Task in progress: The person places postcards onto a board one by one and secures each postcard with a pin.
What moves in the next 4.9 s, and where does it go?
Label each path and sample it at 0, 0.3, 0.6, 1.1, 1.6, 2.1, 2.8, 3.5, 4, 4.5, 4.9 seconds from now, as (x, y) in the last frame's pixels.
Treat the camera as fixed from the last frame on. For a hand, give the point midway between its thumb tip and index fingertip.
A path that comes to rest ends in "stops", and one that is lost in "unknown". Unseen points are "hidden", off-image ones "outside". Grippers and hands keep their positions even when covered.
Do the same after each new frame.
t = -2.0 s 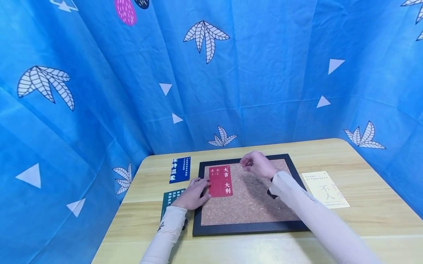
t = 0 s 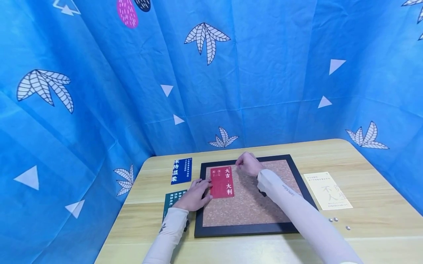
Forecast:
silver thumbtack: (237, 167) (235, 167) (233, 167) (231, 166) (228, 166) hidden hidden hidden hidden hidden hidden
right hand: (236, 166) (234, 167) (233, 167) (231, 168) (228, 169) (229, 172) (226, 171) (224, 169) (225, 170) (228, 173) (232, 172)

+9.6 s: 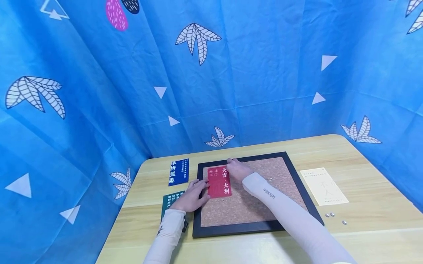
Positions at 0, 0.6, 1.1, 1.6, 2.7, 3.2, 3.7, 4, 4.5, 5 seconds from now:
left hand: (208, 191) (199, 182) (197, 189) stops
right hand: (227, 174) (226, 174) (226, 174) (227, 172) (313, 170) (328, 180) (330, 188) (329, 193) (334, 188) (333, 188)

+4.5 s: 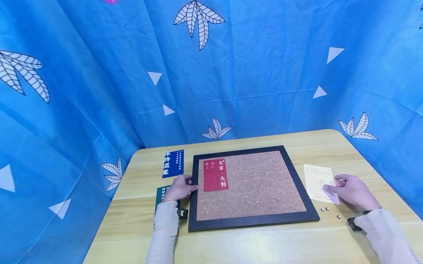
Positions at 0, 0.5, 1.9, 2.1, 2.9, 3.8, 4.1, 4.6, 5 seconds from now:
cream postcard: (321, 183) (321, 183) (324, 174) (322, 172) (305, 166) (287, 161) (280, 160) (269, 160) (261, 162)
right hand: (330, 183) (329, 183) (336, 177) (334, 175) (316, 167) (297, 161) (291, 160) (278, 159) (269, 160)

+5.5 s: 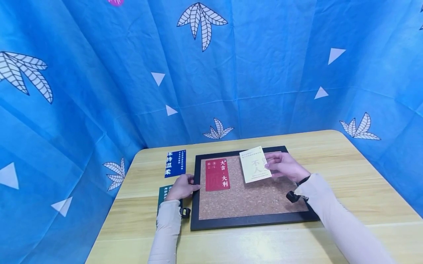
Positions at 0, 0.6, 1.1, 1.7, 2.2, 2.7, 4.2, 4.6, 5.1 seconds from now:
cream postcard: (254, 165) (249, 169) (247, 170) (245, 171) stops
left hand: (195, 182) (195, 182) (195, 182) (194, 182) (194, 182) (194, 182) (194, 181) (196, 175) (216, 176)
right hand: (263, 162) (257, 166) (254, 167) (252, 169) (252, 170) (252, 172) (253, 175) stops

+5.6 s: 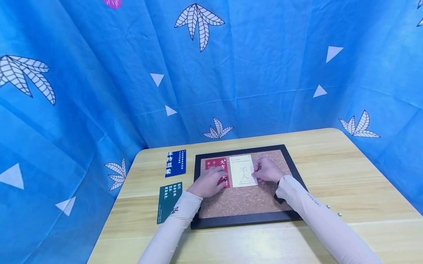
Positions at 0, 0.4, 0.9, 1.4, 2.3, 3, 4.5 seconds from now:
left hand: (225, 180) (231, 182) (231, 186) stops
right hand: (252, 175) (252, 175) (252, 175) (252, 174) (264, 171) (287, 174) (314, 198)

